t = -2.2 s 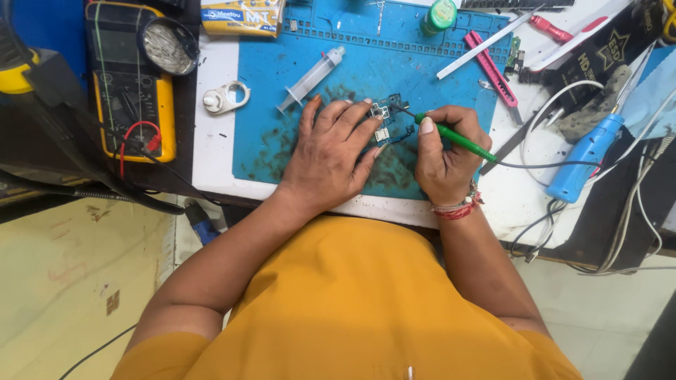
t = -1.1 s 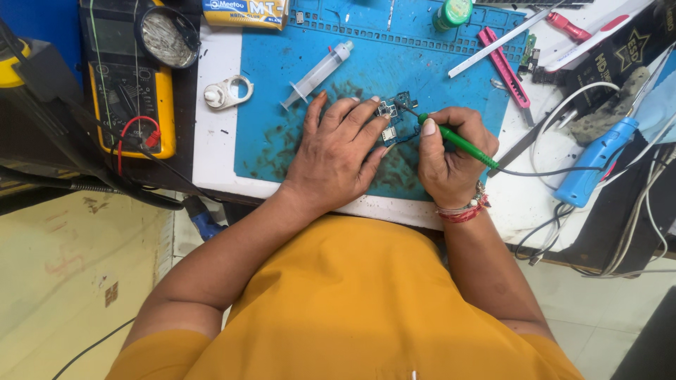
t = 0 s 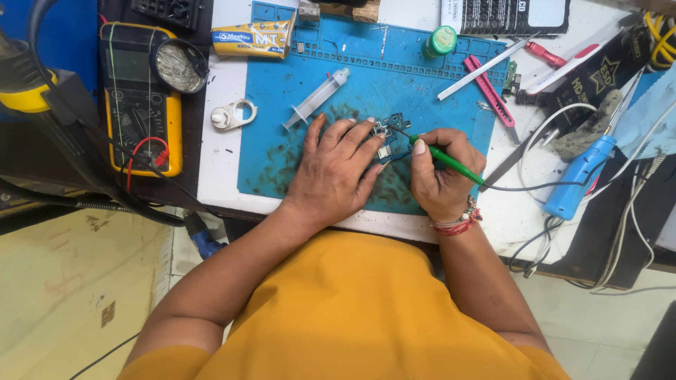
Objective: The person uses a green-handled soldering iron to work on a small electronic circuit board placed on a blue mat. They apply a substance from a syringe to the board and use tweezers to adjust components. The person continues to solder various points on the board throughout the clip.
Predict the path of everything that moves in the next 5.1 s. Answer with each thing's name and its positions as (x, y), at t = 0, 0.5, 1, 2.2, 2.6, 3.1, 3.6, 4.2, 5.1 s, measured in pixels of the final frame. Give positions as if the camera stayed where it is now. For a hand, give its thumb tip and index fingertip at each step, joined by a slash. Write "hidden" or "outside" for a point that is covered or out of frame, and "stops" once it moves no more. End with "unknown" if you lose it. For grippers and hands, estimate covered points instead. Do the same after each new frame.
green-handled soldering iron: (441, 156) (441, 157) (439, 159) (441, 157) (444, 155) (454, 154) (472, 141) (474, 140) (455, 168)
small circuit board: (391, 138) (390, 139) (390, 140) (390, 139) (390, 137) (390, 141) (391, 144) (387, 141) (377, 142)
right hand: (421, 138)/(425, 140) (421, 140)/(424, 141) (419, 140)/(423, 141) (422, 138)/(425, 139) (422, 137)/(426, 139) (433, 135)/(436, 136) (460, 130)/(462, 118) (461, 128)/(461, 123) (433, 155)/(441, 155)

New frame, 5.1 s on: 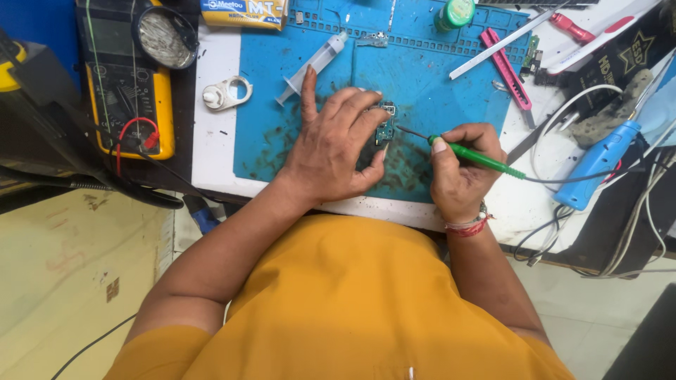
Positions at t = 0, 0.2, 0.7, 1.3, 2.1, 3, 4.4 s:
left hand: (382, 156)/(383, 115) (382, 154)/(382, 110) (382, 155)/(382, 110) (382, 154)/(381, 110) (382, 154)/(382, 110) (383, 153)/(382, 111) (382, 151)/(383, 129)

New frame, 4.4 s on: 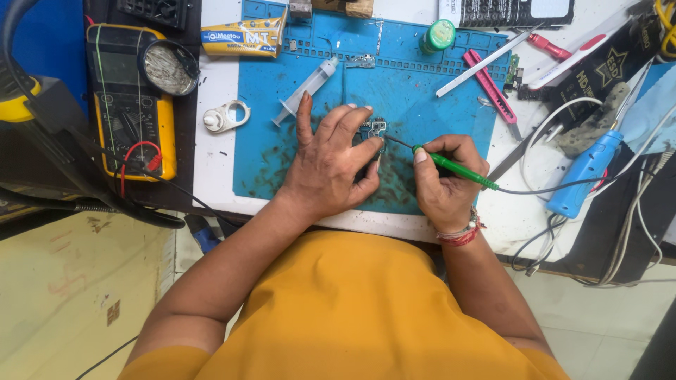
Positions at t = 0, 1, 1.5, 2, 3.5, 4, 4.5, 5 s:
green-handled soldering iron: (444, 163) (452, 148) (452, 159) (443, 177) (435, 182) stops
right hand: (423, 148)/(431, 148) (433, 139)/(444, 130) (435, 145)/(444, 141) (426, 164)/(434, 161) (417, 168)/(427, 169) stops

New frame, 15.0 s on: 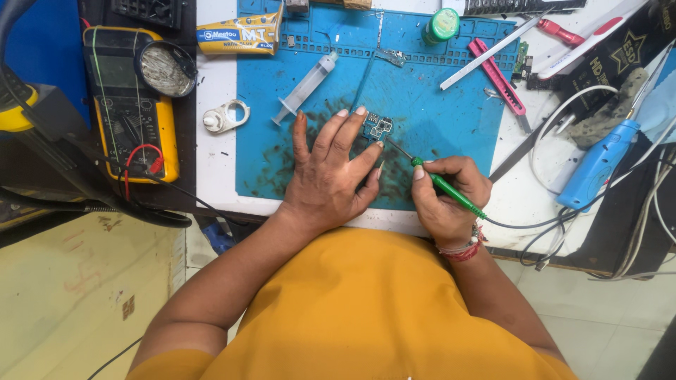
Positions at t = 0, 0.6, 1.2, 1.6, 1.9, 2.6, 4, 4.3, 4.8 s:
green-handled soldering iron: (438, 182) (440, 180) (456, 174) (467, 179) (468, 174) (450, 175) (433, 179) stops
small circuit board: (377, 128) (377, 127) (376, 132) (373, 150) (368, 150) (377, 143) (392, 138) stops
left hand: (378, 173)/(376, 148) (379, 172)/(376, 148) (380, 164)/(358, 118) (351, 169)/(372, 123) (374, 170)/(349, 124) (367, 170)/(355, 122) (372, 166)/(365, 149) (372, 166)/(366, 149) unknown
right hand: (420, 166)/(431, 167) (423, 165)/(433, 165) (441, 161)/(452, 157) (453, 167)/(464, 162) (455, 164)/(466, 157) (435, 164)/(445, 157) (411, 163)/(423, 164) stops

